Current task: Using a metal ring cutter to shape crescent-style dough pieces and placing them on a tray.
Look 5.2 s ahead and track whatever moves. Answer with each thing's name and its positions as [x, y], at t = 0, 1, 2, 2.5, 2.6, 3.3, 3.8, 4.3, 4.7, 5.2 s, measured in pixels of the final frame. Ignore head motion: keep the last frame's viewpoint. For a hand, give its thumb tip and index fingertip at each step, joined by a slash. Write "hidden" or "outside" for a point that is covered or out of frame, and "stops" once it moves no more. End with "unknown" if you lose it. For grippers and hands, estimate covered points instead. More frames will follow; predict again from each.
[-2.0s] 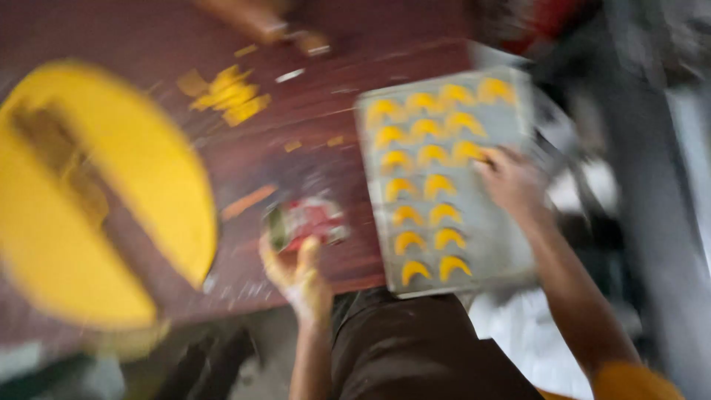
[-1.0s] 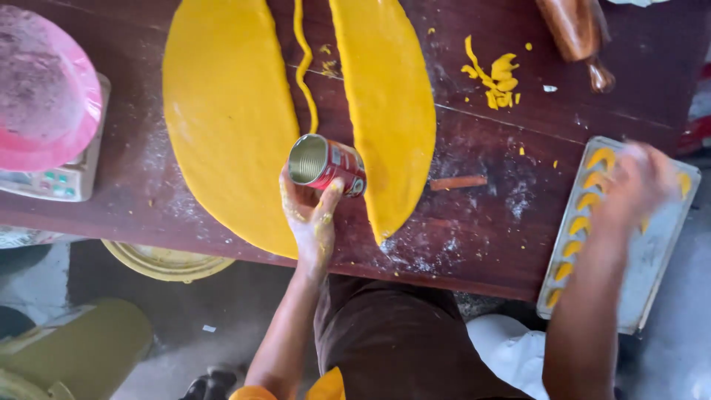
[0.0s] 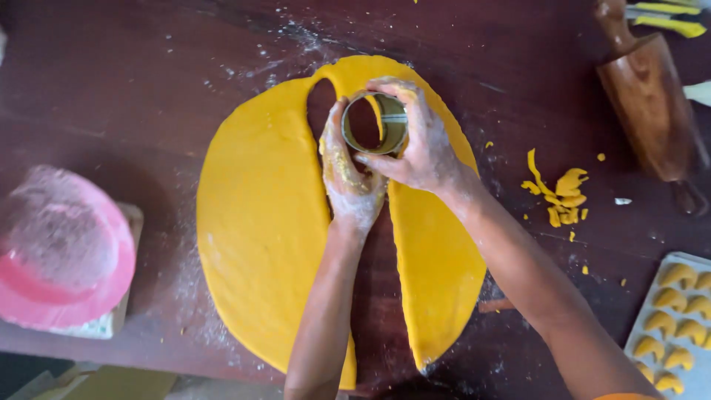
red tin can cutter: [374, 123] [361, 91] [544, 327] [636, 368] [636, 370] [623, 367] [648, 367] [625, 365] [610, 361] [518, 306]
yellow crescent dough piece: hidden [350, 78] [576, 288] [647, 353] [681, 359] outside outside outside stops
left hand: [379, 141]/[338, 107] [367, 116]/[327, 74] [562, 356]/[530, 306] [640, 388]/[617, 338] [644, 390]/[621, 341] [637, 390]/[600, 347] [665, 392]/[625, 345] [637, 385]/[604, 345] [625, 377]/[589, 338] [519, 316]/[501, 290]
right hand: [360, 156]/[381, 90] [343, 116]/[361, 54] [542, 314]/[567, 302] [650, 354]/[647, 341] [689, 361]/[685, 350] outside outside outside [697, 276]/[709, 265] [554, 333]/[597, 275]

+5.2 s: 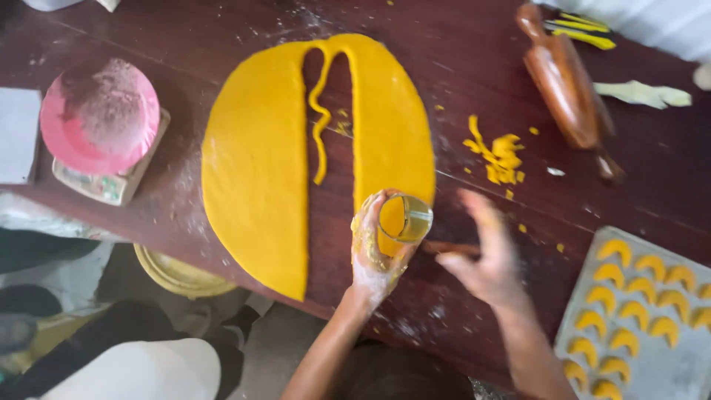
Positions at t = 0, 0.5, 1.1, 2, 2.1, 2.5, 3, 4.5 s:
red tin can cutter: [404, 220] [337, 77] [330, 47] [376, 171] [390, 195] [495, 288] [592, 343] [557, 339]
yellow crescent dough piece: hidden hidden [321, 35] [444, 190] [459, 209] [521, 286] [648, 357] [650, 343]
left hand: [414, 238]/[380, 195] [346, 101]/[312, 61] [338, 70]/[310, 34] [395, 198]/[342, 145] [405, 220]/[362, 168] [510, 314]/[491, 264] [597, 361]/[572, 315] [563, 357]/[532, 315]
right hand: [442, 252]/[472, 197] [325, 103]/[333, 45] [321, 69]/[326, 18] [391, 184]/[410, 151] [390, 209]/[422, 174] [498, 287]/[516, 277] [651, 362]/[647, 348] [647, 359]/[646, 359]

